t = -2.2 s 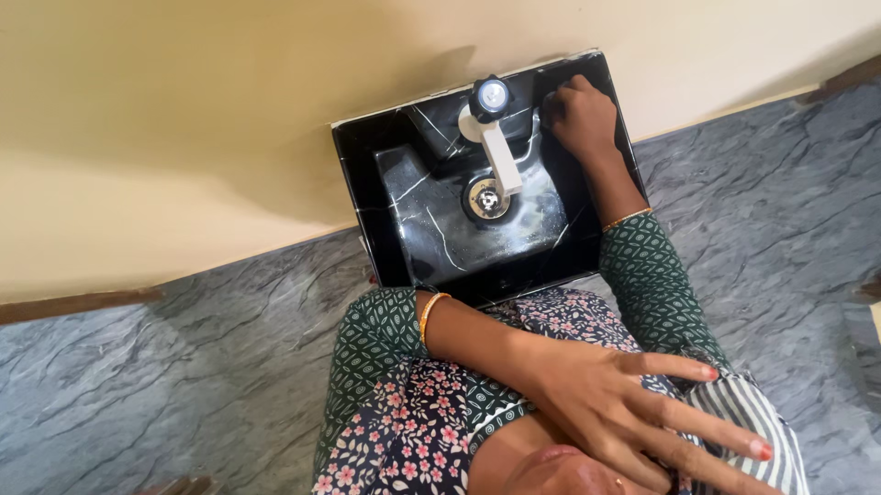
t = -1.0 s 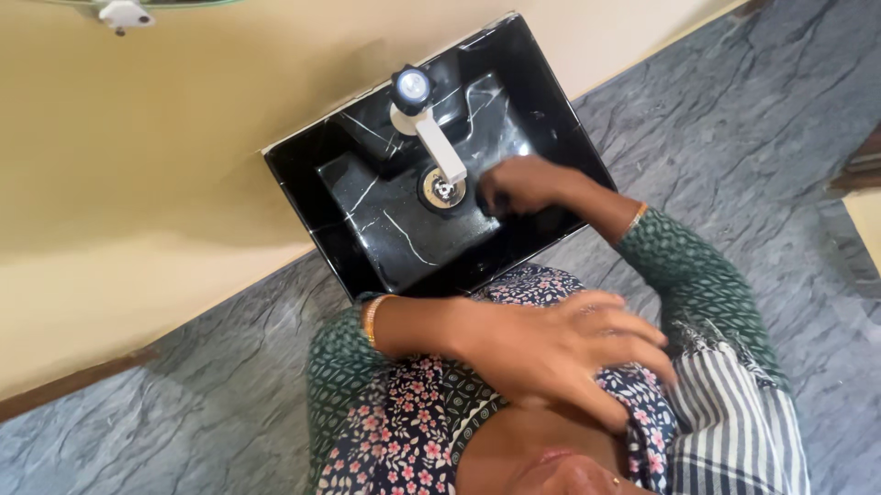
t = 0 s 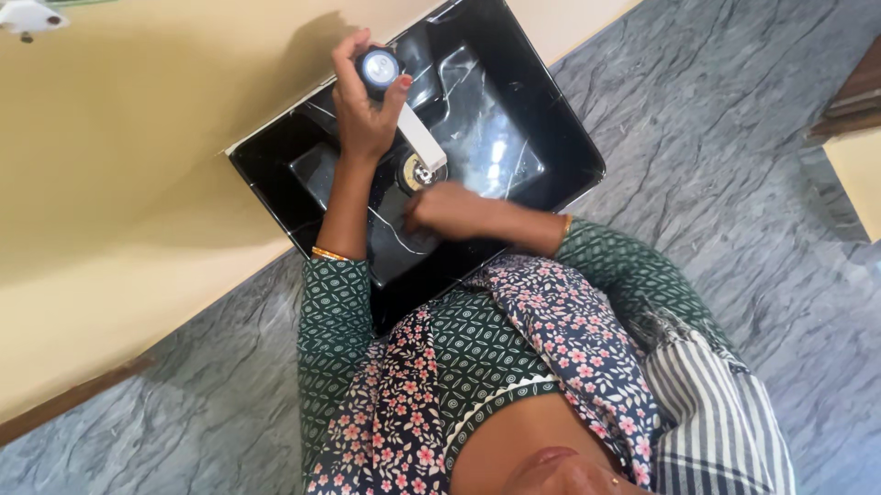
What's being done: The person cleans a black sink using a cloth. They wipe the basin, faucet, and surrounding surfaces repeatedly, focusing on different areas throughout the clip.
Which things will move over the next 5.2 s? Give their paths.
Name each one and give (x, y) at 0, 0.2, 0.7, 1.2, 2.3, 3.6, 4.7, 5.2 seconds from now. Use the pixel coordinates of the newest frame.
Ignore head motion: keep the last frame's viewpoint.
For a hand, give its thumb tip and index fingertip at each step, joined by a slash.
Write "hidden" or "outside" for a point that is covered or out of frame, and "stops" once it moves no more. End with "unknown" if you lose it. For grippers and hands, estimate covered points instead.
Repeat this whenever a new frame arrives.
dark cleaning cloth: (417, 228) (449, 213) (420, 243) (489, 184) hidden hidden (379, 37) (371, 36)
left hand: (409, 74)/(365, 35) (408, 78)/(364, 37) (401, 72)/(359, 34) (331, 53)/(315, 41) (279, 48)/(185, 46) (286, 47)/(186, 41) (345, 88)/(352, 41) (337, 74)/(341, 44)
right hand: (424, 228)/(410, 231) (460, 219)/(464, 213) (432, 253)/(421, 255) (494, 200)/(490, 193) (304, 181)/(295, 174) (356, 220)/(348, 211) (382, 68)/(373, 47) (387, 49)/(372, 29)

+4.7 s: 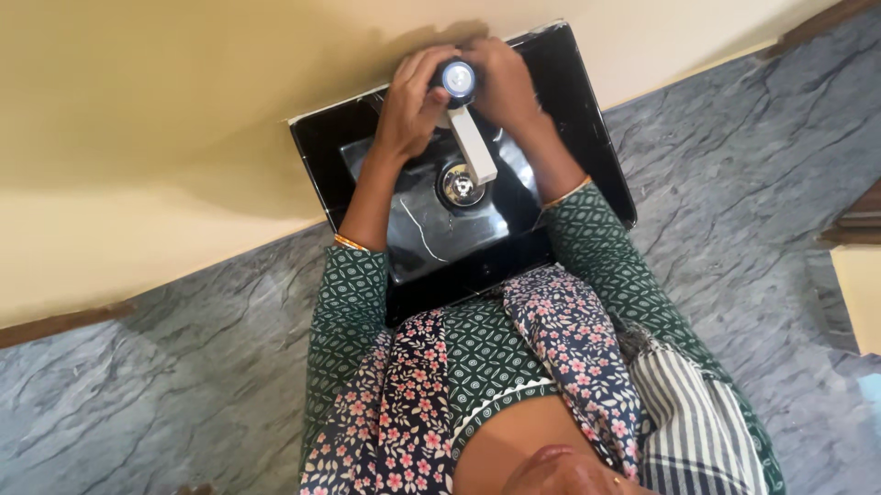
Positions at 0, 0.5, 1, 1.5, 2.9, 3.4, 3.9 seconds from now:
dark cleaning cloth: (468, 58) (463, 55) (493, 68) (427, 71) (419, 69) (461, 90) (458, 82)
left hand: (445, 92)/(453, 55) (428, 81)/(441, 55) (425, 93)/(446, 59) (412, 122)/(404, 103) (403, 83)/(399, 66) (445, 107)/(427, 54) (464, 119)/(438, 35)
right hand: (463, 85)/(461, 65) (473, 70)/(467, 49) (492, 87)/(503, 67) (467, 71)/(464, 56) (461, 55)/(465, 44) (463, 98)/(446, 58) (439, 85)/(448, 63)

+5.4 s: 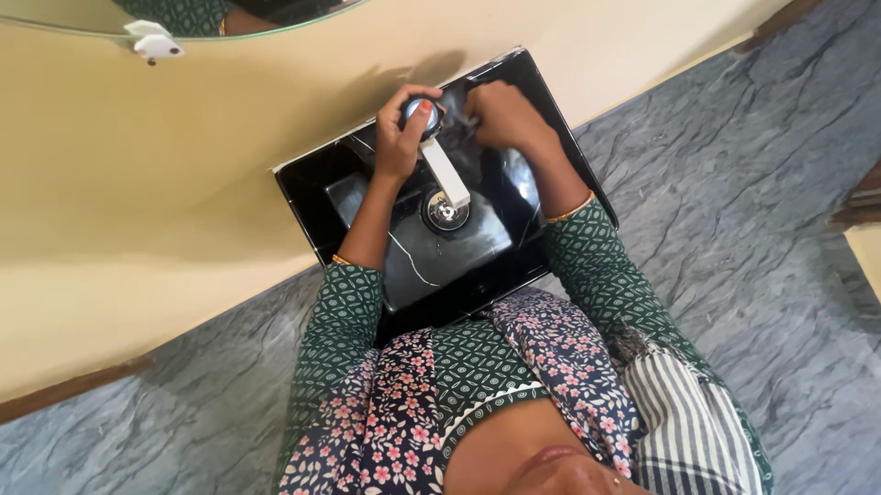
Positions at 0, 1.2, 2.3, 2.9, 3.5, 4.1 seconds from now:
dark cleaning cloth: (461, 113) (476, 116) (477, 115) (473, 117) (504, 150) (489, 174)
left hand: (428, 105)/(436, 97) (456, 126)/(439, 100) (455, 124)/(437, 100) (433, 119)/(437, 85) (395, 90)/(436, 83) (415, 90)/(445, 90)
right hand: (481, 129)/(472, 118) (494, 124)/(491, 116) (496, 123)/(489, 111) (493, 131)/(488, 122) (515, 160)/(517, 154) (510, 192)/(480, 170)

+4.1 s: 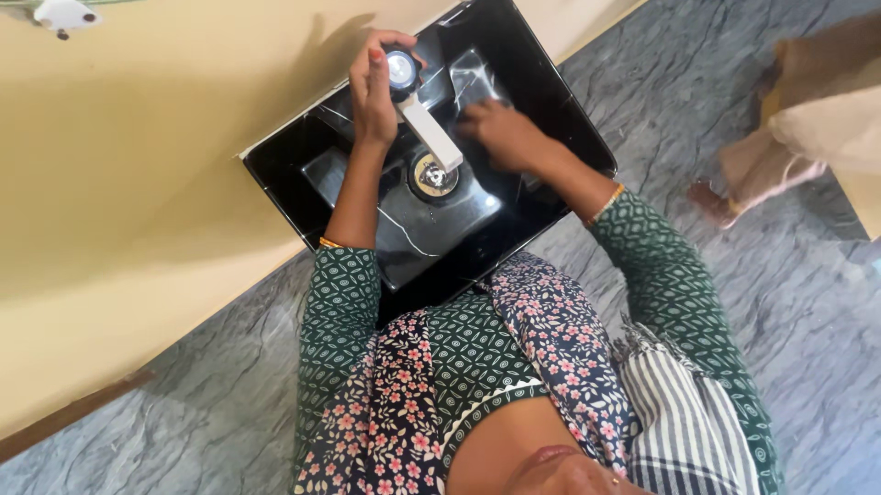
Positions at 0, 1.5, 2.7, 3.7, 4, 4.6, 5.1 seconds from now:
dark cleaning cloth: (471, 135) (470, 77) (476, 103) (458, 200) (506, 148) (380, 242) (371, 193)
left hand: (373, 50)/(409, 45) (373, 50)/(413, 51) (377, 51)/(416, 51) (374, 62)/(404, 43) (349, 63)/(367, 54) (347, 69)/(267, 38) (355, 60)/(294, 26)
right hand: (495, 152)/(461, 131) (482, 74)/(469, 66) (489, 120)/(475, 109) (474, 210)/(475, 211) (518, 161)/(524, 151) (389, 240)/(379, 227) (395, 200)/(395, 193)

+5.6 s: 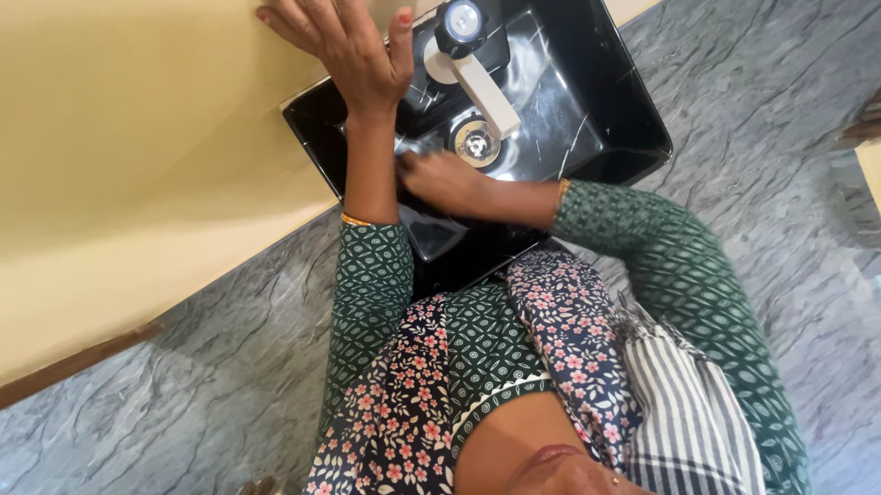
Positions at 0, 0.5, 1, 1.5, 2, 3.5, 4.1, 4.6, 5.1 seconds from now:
dark cleaning cloth: (406, 172) (415, 165) (499, 43) (473, 27) (491, 38) outside outside outside outside
left hand: (398, 14)/outside (481, 49)/outside (495, 58)/outside (482, 63)/outside (434, 53)/outside (430, 37)/outside (431, 13)/outside (429, 46)/(428, 23) (415, 44)/(421, 17)
right hand: (422, 183)/(414, 170) (421, 178)/(414, 165) (522, 52)/(503, 5) (495, 48)/(479, 14) (499, 75)/(498, 53) (501, 20)/outside (466, 30)/(448, 13) (480, 9)/outside (489, 15)/(474, 9)

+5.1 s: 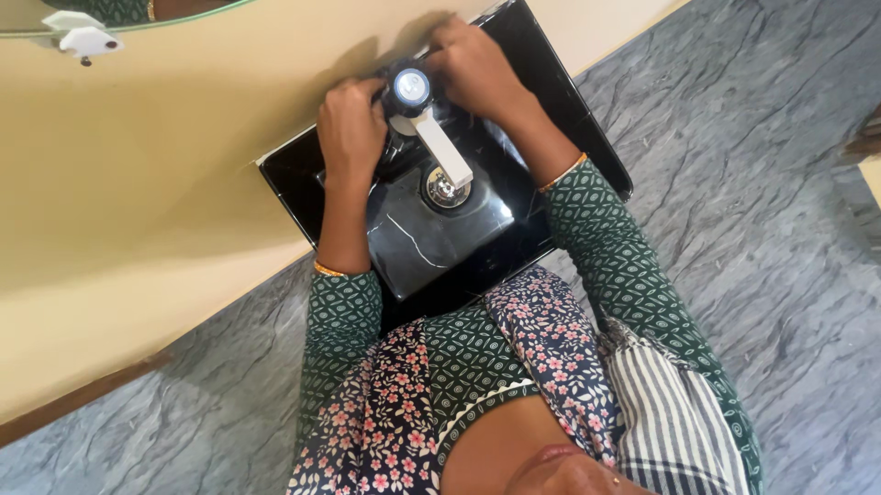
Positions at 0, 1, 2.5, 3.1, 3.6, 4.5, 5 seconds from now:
dark cleaning cloth: (410, 63) (392, 96) (413, 61) (404, 58) (470, 72) (501, 157) (474, 76)
left hand: (377, 105)/(381, 83) (408, 132)/(378, 93) (380, 102)/(382, 75) (378, 82)/(383, 56) (379, 93)/(406, 59) (422, 71)/(423, 54) (427, 74)/(424, 59)
right hand: (446, 77)/(431, 72) (434, 116)/(441, 98) (435, 69)/(442, 54) (422, 92)/(409, 69) (469, 82)/(469, 68) (515, 171)/(507, 165) (490, 76)/(477, 58)

